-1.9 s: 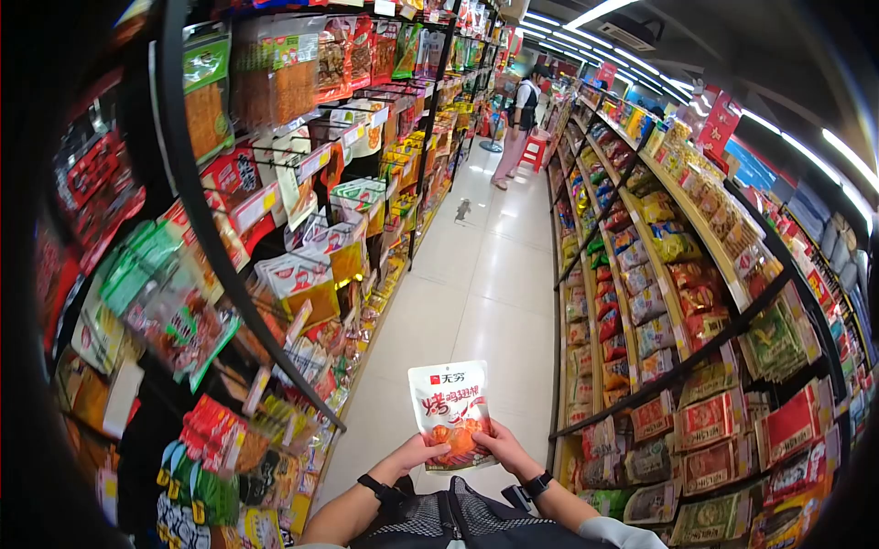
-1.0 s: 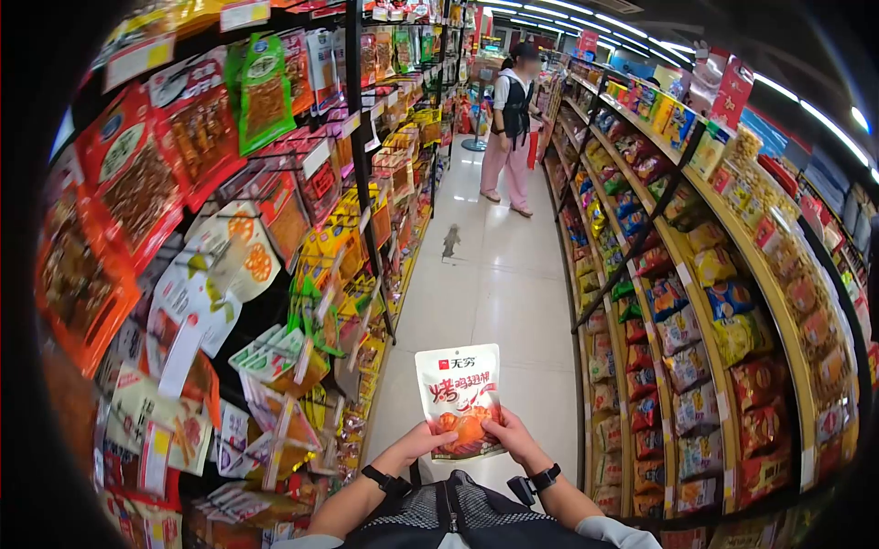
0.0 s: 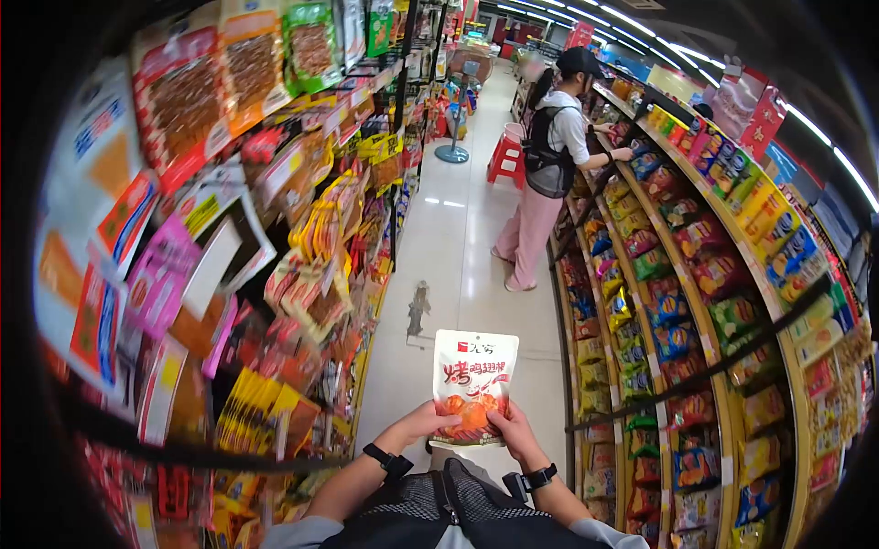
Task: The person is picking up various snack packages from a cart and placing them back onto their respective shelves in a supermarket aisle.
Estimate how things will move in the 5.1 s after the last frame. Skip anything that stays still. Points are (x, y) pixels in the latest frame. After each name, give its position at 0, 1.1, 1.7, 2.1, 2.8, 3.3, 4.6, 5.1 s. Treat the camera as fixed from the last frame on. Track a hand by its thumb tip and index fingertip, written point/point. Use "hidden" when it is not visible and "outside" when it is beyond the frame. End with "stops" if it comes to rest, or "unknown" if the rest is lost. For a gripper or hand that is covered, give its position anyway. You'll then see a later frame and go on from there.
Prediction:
white and red roasted chicken wing pouch: (472, 387) (471, 150) (459, 122) (457, 110) (454, 76) (442, 75) (450, 41) (448, 38)
left hand: (459, 420)/(464, 412) (466, 162)/(468, 164) (459, 129)/(458, 132) (458, 116)/(458, 118) (457, 77)/(456, 78) (449, 77)/(446, 76) (452, 44)/(449, 44) (450, 40)/(447, 41)
right hand: (488, 411)/(486, 403) (481, 155)/(479, 155) (469, 125)/(467, 126) (468, 113)/(466, 115) (468, 83)/(464, 85) (454, 78)/(448, 82) (459, 49)/(456, 48) (457, 47)/(455, 45)

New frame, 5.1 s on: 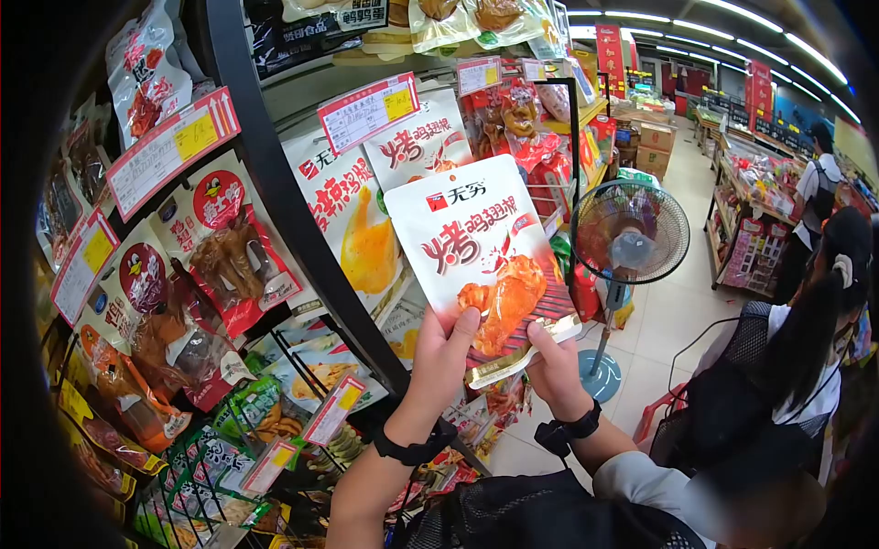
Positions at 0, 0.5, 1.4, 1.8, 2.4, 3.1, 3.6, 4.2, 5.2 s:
white and red roasted chicken wing pouch: (481, 268) (490, 190) (493, 177) (489, 166) (488, 163) (482, 167) (506, 153) (475, 161) (443, 166)
left hand: (473, 310)/(471, 293) (477, 219)/(475, 200) (478, 213)/(479, 195) (475, 217)/(477, 206) (482, 215)/(485, 203) (478, 249)/(464, 227) (464, 313)/(450, 282) (469, 434)/(474, 416) (497, 416)/(500, 404)
right hand: (532, 327)/(531, 293) (535, 239)/(530, 212) (537, 223)/(531, 201) (540, 219)/(531, 200) (546, 215)/(533, 199) (559, 223)/(539, 206) (556, 211)/(542, 200) (512, 200)/(508, 194) (560, 294)/(554, 295)

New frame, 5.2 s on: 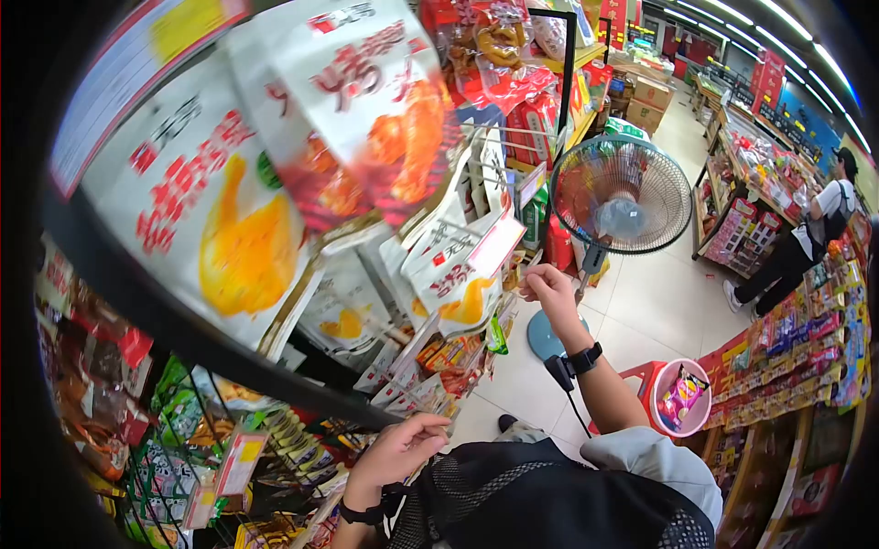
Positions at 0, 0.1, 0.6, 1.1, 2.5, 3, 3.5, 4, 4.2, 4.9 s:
white snack pouch with large black character: (488, 172) (488, 172) (485, 174) (497, 173) (565, 310) (455, 428) outside outside hidden hidden
left hand: (440, 441)/(446, 424) (459, 414)/(465, 400) (530, 296)/(531, 289) (536, 287)/(537, 285) (539, 341)/(542, 319) (448, 452)/(438, 433) outside outside outside unknown
right hand: (532, 275)/(525, 275) (535, 252)/(529, 254) (511, 209)/(502, 211) (531, 217)/(521, 218) (561, 352)/(539, 344) (496, 418)/(470, 405) outside outside outside unknown

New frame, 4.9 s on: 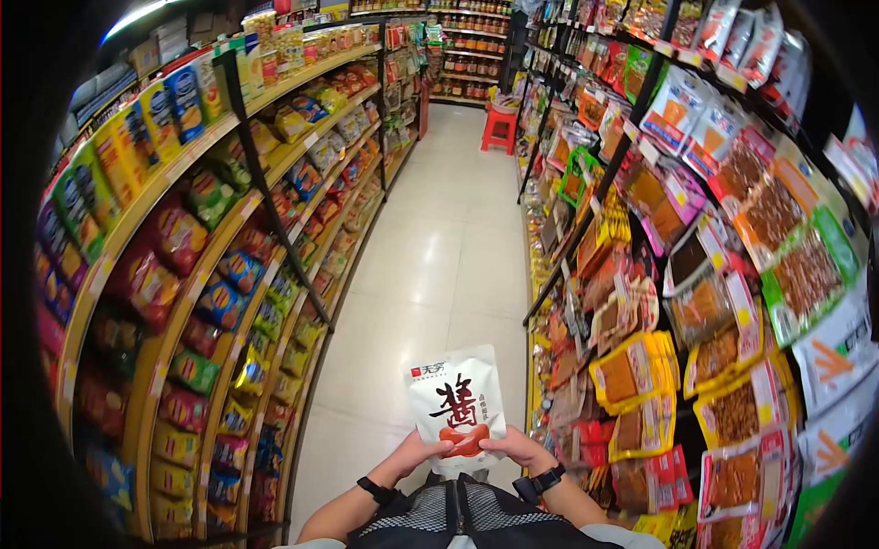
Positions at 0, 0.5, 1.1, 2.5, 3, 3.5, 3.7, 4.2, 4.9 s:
white snack pouch with large black character: (457, 408) (483, 264) (483, 161) (490, 101) (493, 96) (484, 82) (481, 83) (483, 78) (503, 92)
left hand: (451, 444)/(454, 427) (471, 277)/(473, 275) (479, 165)/(478, 169) (488, 101)/(488, 103) (488, 93)/(489, 96) (480, 82)/(481, 84) (477, 81)/(478, 84) (479, 78)/(480, 79) (499, 87)/(502, 87)
right hand: (481, 445)/(475, 430) (493, 286)/(487, 288) (495, 166)/(488, 170) (497, 98)/(494, 100) (497, 93)/(495, 96) (488, 77)/(487, 80) (485, 78)/(484, 81) (488, 75)/(487, 76) (507, 92)/(507, 91)

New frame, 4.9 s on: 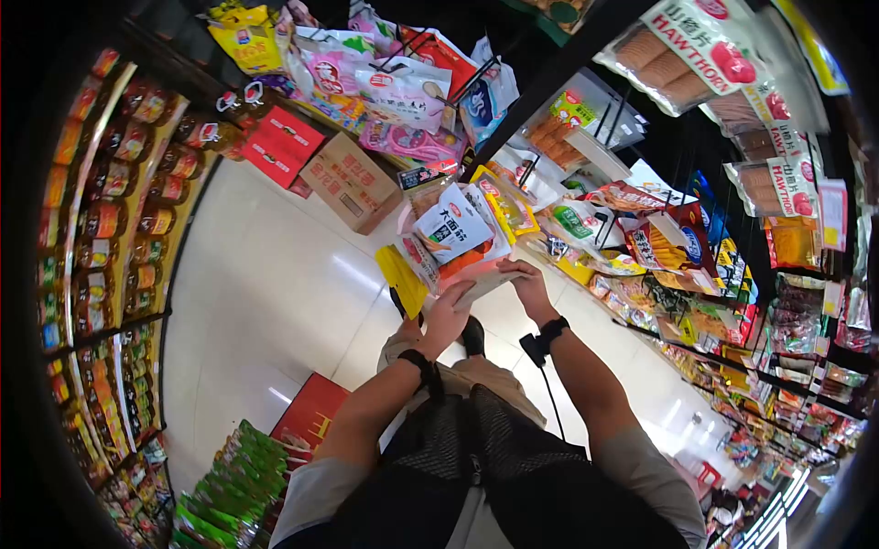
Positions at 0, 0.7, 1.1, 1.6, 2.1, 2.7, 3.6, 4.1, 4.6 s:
white and green hawthorn snack pouch: (416, 258) (416, 258) (416, 258) (420, 259) (431, 254) (439, 267) (449, 271) (448, 278) (451, 280)
left hand: (469, 301)/(471, 285) (447, 316)/(455, 304) (382, 276)/(385, 262) (401, 247)/(408, 243) (407, 236)/(415, 227) (407, 252)/(419, 240) (412, 274)/(432, 268) (413, 283)/(434, 276) (416, 287)/(438, 280)
right hand: (506, 276)/(500, 270) (515, 298)/(530, 282) (446, 331)/(450, 322) (426, 293)/(432, 285) (443, 282)/(447, 283) (474, 293)/(462, 298) (436, 315)/(452, 296) (435, 321)/(451, 303) (437, 323)/(453, 306)

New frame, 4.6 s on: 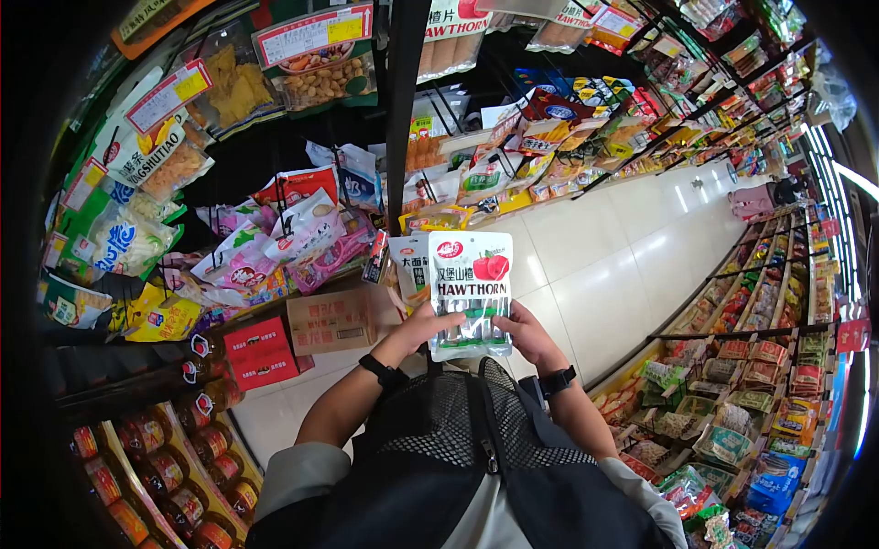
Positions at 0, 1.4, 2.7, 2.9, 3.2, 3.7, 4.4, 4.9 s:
white and green hawthorn snack pouch: (470, 294) (479, 296) (478, 270) (476, 262) (481, 257) (469, 238) (546, 191) (569, 200)
left hand: (462, 318)/(466, 302) (468, 318)/(473, 306) (464, 319)/(470, 302) (463, 314)/(470, 294) (470, 311)/(477, 289) (477, 291)/(473, 269) (561, 235)/(551, 228) (577, 255)/(567, 241)
right hand: (494, 320)/(489, 303) (503, 324)/(498, 303) (499, 316)/(494, 297) (499, 312)/(494, 292) (507, 306)/(498, 285) (509, 274)/(494, 262) (588, 218)/(571, 208) (612, 236)/(596, 220)

